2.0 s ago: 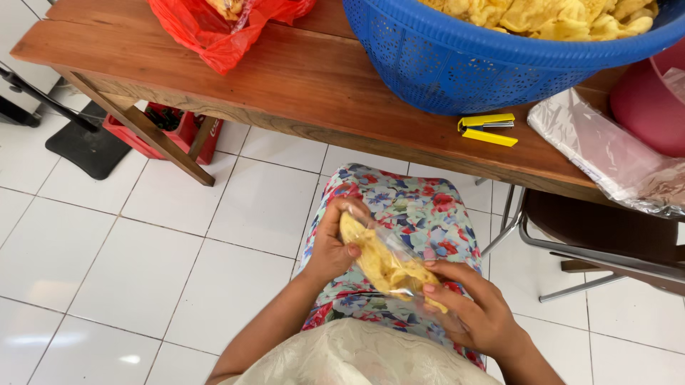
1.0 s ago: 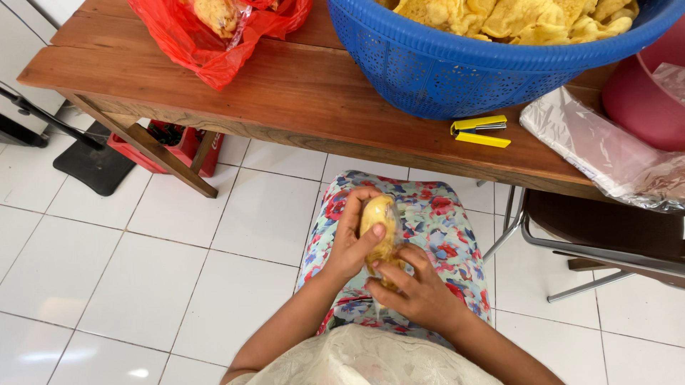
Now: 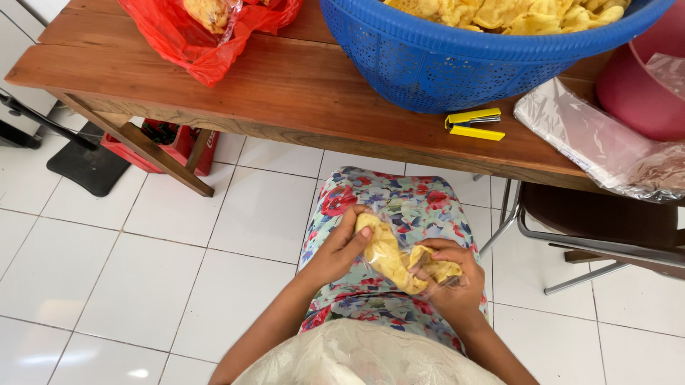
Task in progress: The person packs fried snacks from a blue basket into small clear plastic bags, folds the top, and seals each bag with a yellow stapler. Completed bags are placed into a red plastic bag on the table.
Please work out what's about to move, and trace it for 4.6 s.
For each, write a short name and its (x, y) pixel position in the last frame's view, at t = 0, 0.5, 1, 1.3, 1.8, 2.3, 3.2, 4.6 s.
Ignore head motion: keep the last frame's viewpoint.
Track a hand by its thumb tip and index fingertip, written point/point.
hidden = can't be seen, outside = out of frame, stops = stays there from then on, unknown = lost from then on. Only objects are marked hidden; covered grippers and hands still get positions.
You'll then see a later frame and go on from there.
left hand: (368, 230)/(373, 216) (373, 250)/(377, 232) (361, 245)/(351, 218) (378, 264)/(363, 224) (402, 238)/(396, 232) (382, 223)/(377, 226) (375, 219)/(368, 220) (377, 219)/(367, 222)
right hand: (411, 271)/(435, 254) (421, 273)/(450, 259) (439, 263)/(434, 256) (440, 261)/(439, 257) (412, 227)/(424, 218) (401, 238)/(394, 228) (417, 224)/(426, 207) (417, 227)/(420, 224)

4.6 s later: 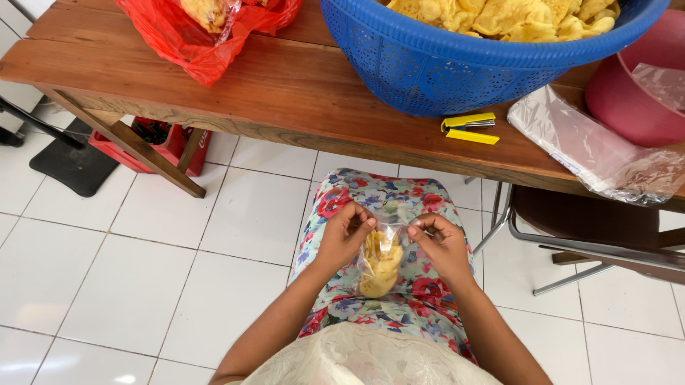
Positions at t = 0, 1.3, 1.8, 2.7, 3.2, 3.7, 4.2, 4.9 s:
clear bag filled with fried snacks: (380, 262) (385, 267) (389, 270) (391, 272) (394, 278) (398, 279) (398, 261) (359, 237)
left hand: (373, 221)/(363, 224) (383, 228)/(366, 230) (383, 233)/(381, 229) (377, 234)/(384, 231) (392, 253)/(382, 254) (392, 258)/(394, 243) (396, 231)/(395, 235) (356, 181)/(356, 184)
right hand: (412, 230)/(414, 227) (411, 235)/(411, 231) (401, 242)/(401, 229) (420, 247)/(412, 240) (413, 258)/(417, 257) (414, 261)/(414, 258) (419, 245)/(431, 244) (454, 148)/(473, 125)

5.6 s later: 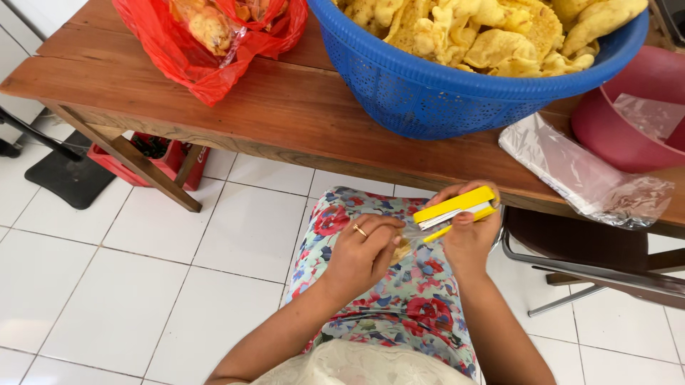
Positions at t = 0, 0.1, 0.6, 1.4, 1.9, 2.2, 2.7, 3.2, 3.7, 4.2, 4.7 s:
clear bag filled with fried snacks: (401, 247) (402, 251) (408, 253) (415, 258) (411, 259) (399, 266) (410, 264) (411, 265) (411, 254) (401, 264) (405, 266)
yellow stapler: (456, 212) (447, 216) (443, 221) (448, 223) (443, 216) (474, 209) (454, 217) (456, 217) (469, 213) (428, 221) (427, 220)
left hand: (398, 237)/(391, 239) (399, 241)/(392, 241) (405, 248)/(404, 245) (412, 254)/(408, 251) (405, 247)/(401, 243) (395, 240)/(394, 238) (405, 248)/(400, 253) (409, 252)/(407, 252) (392, 247)/(391, 237) (392, 248)/(389, 240) (402, 254)/(393, 244)
right hand: (463, 221)/(460, 193) (452, 223)/(453, 194) (440, 227)/(452, 199) (442, 200)/(452, 206) (438, 193)/(444, 196) (482, 185)/(475, 186) (452, 192)/(451, 194) (450, 191)/(449, 200) (465, 185)/(462, 194) (419, 205)/(429, 202) (420, 204)/(428, 205)

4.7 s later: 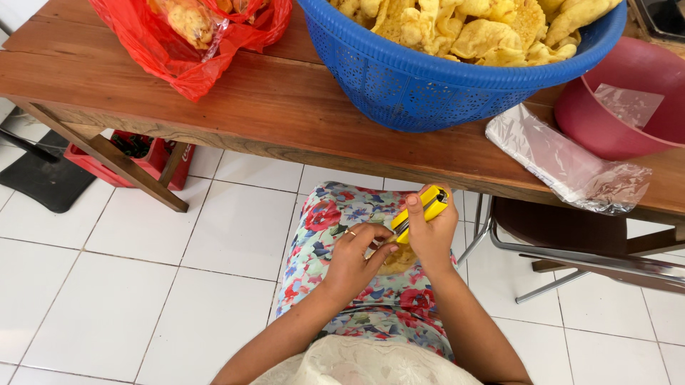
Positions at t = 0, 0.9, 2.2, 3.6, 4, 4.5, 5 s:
clear bag filled with fried snacks: (397, 258) (394, 254) outside outside outside outside hidden
yellow stapler: (418, 212) (426, 211) hidden (276, 50) (291, 99) (374, 124) (454, 147)
red plastic bag: (190, 37) (190, 37) (190, 37) outside outside stops
left hand: (395, 246)/(385, 237) (407, 274)/(391, 233) outside (96, 5)/outside (166, 45)/outside (356, 52)/(356, 35) (400, 156)/(401, 155)
right hand: (411, 196)/(419, 197) (429, 189)/(427, 192) (406, 148)/(414, 141) (265, 28)/(270, 24) (281, 112)/(275, 83) (416, 171)/(412, 142) outside

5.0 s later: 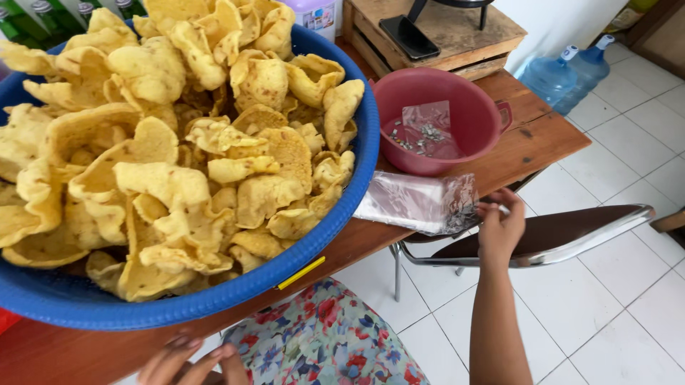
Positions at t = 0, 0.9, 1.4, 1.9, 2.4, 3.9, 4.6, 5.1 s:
stack of clear plastic bags: (415, 202) (392, 205) (401, 201) (394, 201) (392, 200) (384, 217) stops
single clear plastic bag: hidden hidden hidden (424, 233) (430, 252) outside outside outside
left hand: (227, 338)/(222, 349) (363, 298)/(365, 287) (390, 248)/(379, 212) (381, 212)/(359, 184) (363, 195)/(347, 173) (367, 382)/(376, 367) outside outside
right hand: (492, 202)/(497, 190) (419, 203)/(428, 207) (433, 211)/(436, 201) (424, 242)/(428, 238) (434, 268)/(460, 250) (387, 366)/(406, 349) outside outside

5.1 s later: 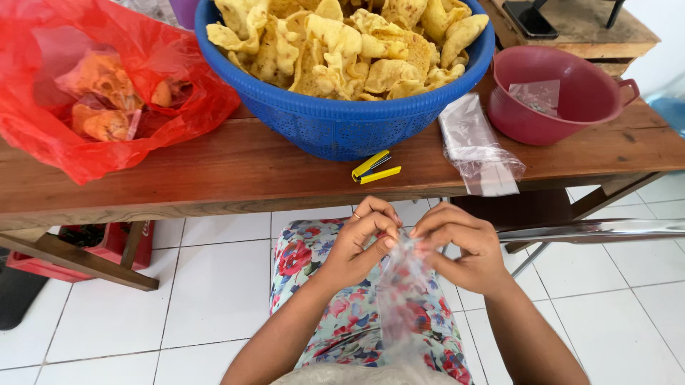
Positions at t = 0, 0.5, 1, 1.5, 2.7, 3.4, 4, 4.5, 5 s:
single clear plastic bag: (405, 294) (369, 328) (379, 257) (337, 273) outside outside outside outside outside
left hand: (396, 240)/(394, 241) (404, 262)/(400, 263) (319, 251)/(329, 231) (349, 291)/(351, 233) outside outside outside outside outside
right hand: (418, 256)/(426, 253) (417, 333)/(399, 329) (420, 290)/(420, 289) (368, 283)/(371, 276) outside outside outside outside outside

